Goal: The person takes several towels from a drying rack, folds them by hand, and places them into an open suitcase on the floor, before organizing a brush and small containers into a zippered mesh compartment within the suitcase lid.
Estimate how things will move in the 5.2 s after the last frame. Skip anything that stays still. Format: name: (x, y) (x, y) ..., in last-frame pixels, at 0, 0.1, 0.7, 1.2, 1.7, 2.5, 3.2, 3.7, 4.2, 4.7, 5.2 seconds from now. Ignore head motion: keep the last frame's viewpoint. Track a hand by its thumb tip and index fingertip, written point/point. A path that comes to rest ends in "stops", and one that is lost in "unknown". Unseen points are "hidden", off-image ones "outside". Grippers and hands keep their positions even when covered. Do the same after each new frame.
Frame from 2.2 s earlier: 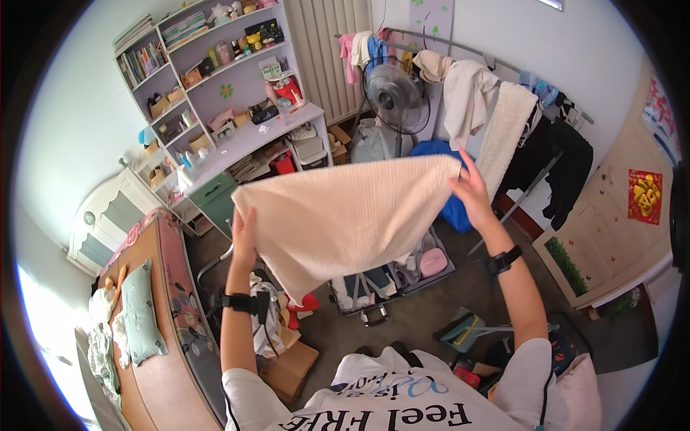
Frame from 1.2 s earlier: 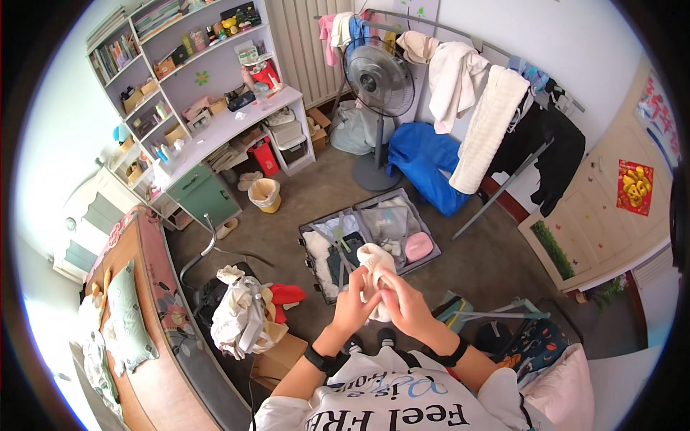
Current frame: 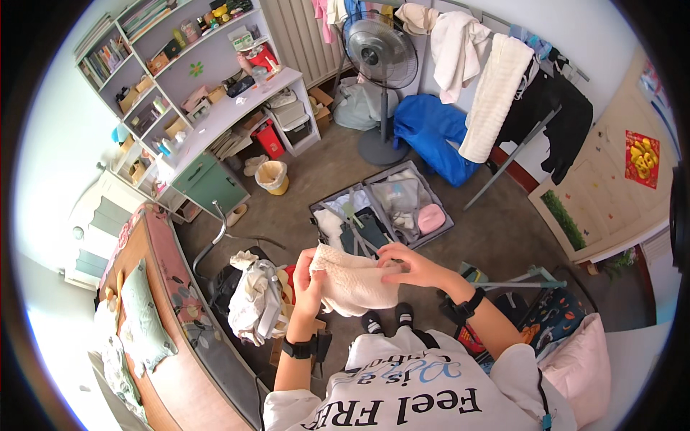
peach towel: (355, 282) (351, 281) (349, 287) (405, 265) (463, 221) (488, 180) (447, 202) (438, 218) (435, 226) (445, 227) (459, 207)
left hand: (323, 269)/(325, 253) (319, 271)/(318, 253) (312, 283)/(310, 272) (361, 280)/(357, 274) (419, 231)/(413, 232) (430, 166)/(430, 166) (415, 190)/(414, 192) (411, 204)/(406, 208) (415, 248)/(411, 234) (408, 201)/(412, 207) (432, 197)/(424, 194)
right hand: (388, 284)/(381, 271) (385, 288)/(378, 274) (400, 278)/(403, 267) (449, 256)/(457, 250) (499, 215)/(507, 210) (524, 176)/(520, 164) (470, 178)/(462, 179) (471, 199)/(466, 196) (469, 245)/(464, 233) (474, 222)/(462, 219) (486, 188)/(475, 191)

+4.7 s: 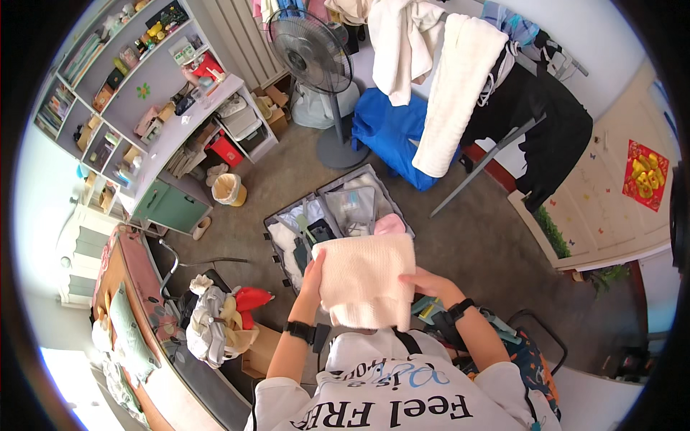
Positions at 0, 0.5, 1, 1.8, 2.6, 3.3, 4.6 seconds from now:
peach towel: (367, 280) (380, 262) (374, 260) (370, 247) (307, 273) (282, 319) (296, 217)
left hand: (322, 252)/(332, 254) (341, 257)/(340, 245) (331, 260)/(335, 250) (287, 252)/(320, 241) (267, 267)/(287, 250) (276, 322)/(270, 294) (294, 239)/(302, 233)
right hand: (401, 278)/(394, 266) (420, 238)/(407, 239) (410, 246)/(399, 237) (422, 235)/(410, 227) (362, 296)/(346, 291) (287, 327)/(277, 282) (316, 229)/(314, 210)

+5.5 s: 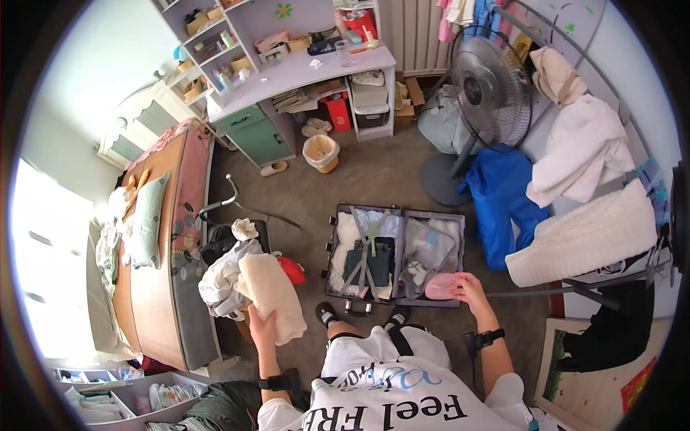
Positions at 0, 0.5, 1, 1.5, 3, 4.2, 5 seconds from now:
peach towel: (272, 296) (248, 255) (247, 211) (280, 135) (215, 197) (315, 296) (339, 246)
white towel with red loop: (461, 11) (461, 11) (461, 11) (461, 11) (267, 204) (433, 345) (415, 245)
left hand: (273, 311)/(259, 303) (240, 270)/(227, 260) (239, 224)/(232, 215) (276, 148)/(267, 145) (204, 214)/(199, 203) (311, 296)/(304, 286) (335, 254)/(331, 248)
right hand: (460, 278)/(456, 275) (402, 249)/(403, 246) (404, 221)/(407, 223) (426, 74)/(436, 78) (258, 169)/(261, 165) (451, 340)/(454, 338) (415, 257)/(421, 250)

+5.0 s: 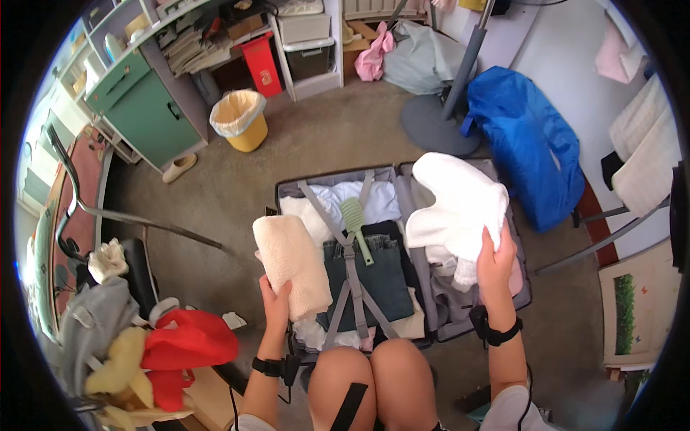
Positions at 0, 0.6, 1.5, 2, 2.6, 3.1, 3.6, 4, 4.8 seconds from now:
peach towel: (292, 265) (311, 292) (324, 287) stops
white towel with red loop: (458, 213) (381, 272) (380, 279) (352, 283) (352, 287) (354, 291) (360, 299) (357, 297) (355, 295)
green hairbrush: (355, 222) (355, 222) (355, 222) (355, 222) (355, 222) (355, 222) (355, 222) (355, 219) (452, 251)
left hand: (289, 283)/(277, 273) (302, 310)/(294, 294) (303, 303)/(291, 285) (318, 306)/(313, 276) (303, 303)/(299, 288) (299, 282)/(297, 278) (311, 295)/(312, 273) (312, 289)/(313, 268) (306, 291)/(295, 267)
right hand: (486, 231)/(492, 211) (400, 301)/(397, 280) (369, 310)/(366, 279) (354, 342)/(336, 327) (404, 323)/(403, 311) (390, 276)/(392, 266) (374, 251)/(377, 243) (358, 257)/(368, 248) (450, 283)/(459, 275)

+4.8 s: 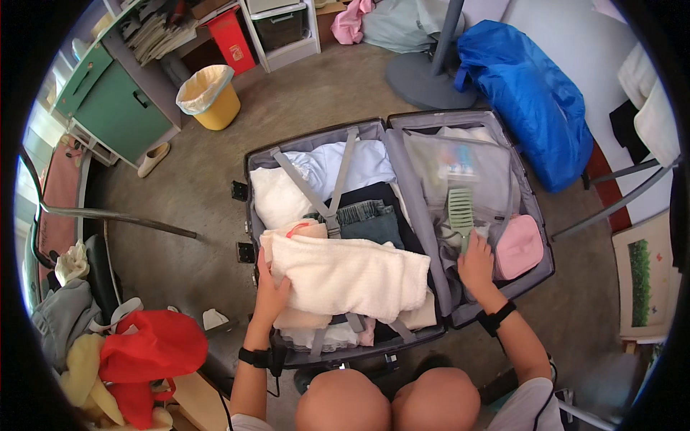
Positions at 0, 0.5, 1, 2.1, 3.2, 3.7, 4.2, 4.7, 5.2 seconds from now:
peach towel: (295, 232) (295, 232) (295, 232) (295, 232) (295, 232) (300, 272) (302, 258) (397, 206) (379, 149)
white towel with red loop: (345, 277) (340, 292) (374, 281) (362, 302) (376, 281) (388, 278) stops
left hand: (286, 276)/(269, 249) (317, 310)/(316, 286) (367, 321)/(387, 293) (332, 288)/(340, 281) (296, 274)/(273, 254) (299, 290)/(276, 271) (304, 273)/(293, 259) (346, 196)/(334, 184) (337, 198)/(336, 190)
right hand: (462, 254)/(471, 244) (356, 304)/(335, 275) (394, 256)/(393, 244) (394, 288)/(385, 273) (396, 271)/(386, 267) (363, 267)/(382, 222) (313, 257)/(320, 243) (408, 210)/(410, 199) (377, 165)/(405, 147)

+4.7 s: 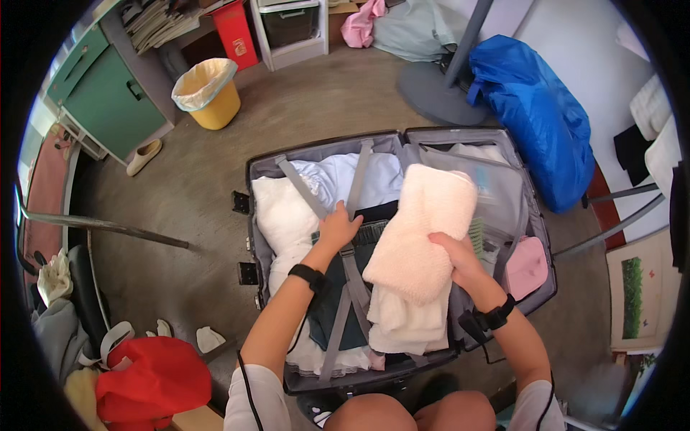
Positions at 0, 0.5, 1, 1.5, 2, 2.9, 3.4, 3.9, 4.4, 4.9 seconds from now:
peach towel: (423, 232) (400, 167) (368, 175) (365, 174) (365, 179) (366, 185) stops
white towel with red loop: (410, 318) (410, 318) (410, 318) (410, 318) (410, 318) (410, 318) (406, 310) (402, 316) (463, 274) (408, 296)
left hand: (358, 212)/(345, 199) (349, 214)/(346, 205) (358, 218)/(354, 198) (346, 212)/(333, 200) (341, 208)/(340, 183) (338, 298)/(330, 277) (349, 299)/(347, 298) (362, 296)/(362, 291) (361, 304)/(371, 310) (359, 309)/(370, 308)
right hand: (431, 235)/(430, 222) (395, 182)/(425, 165) (369, 179)/(359, 179) (388, 163)/(378, 164) (390, 184)/(391, 172) (399, 257)/(388, 226) (408, 307)/(448, 270) (412, 302)/(423, 276) (464, 268)/(463, 246) (398, 308)/(404, 285)

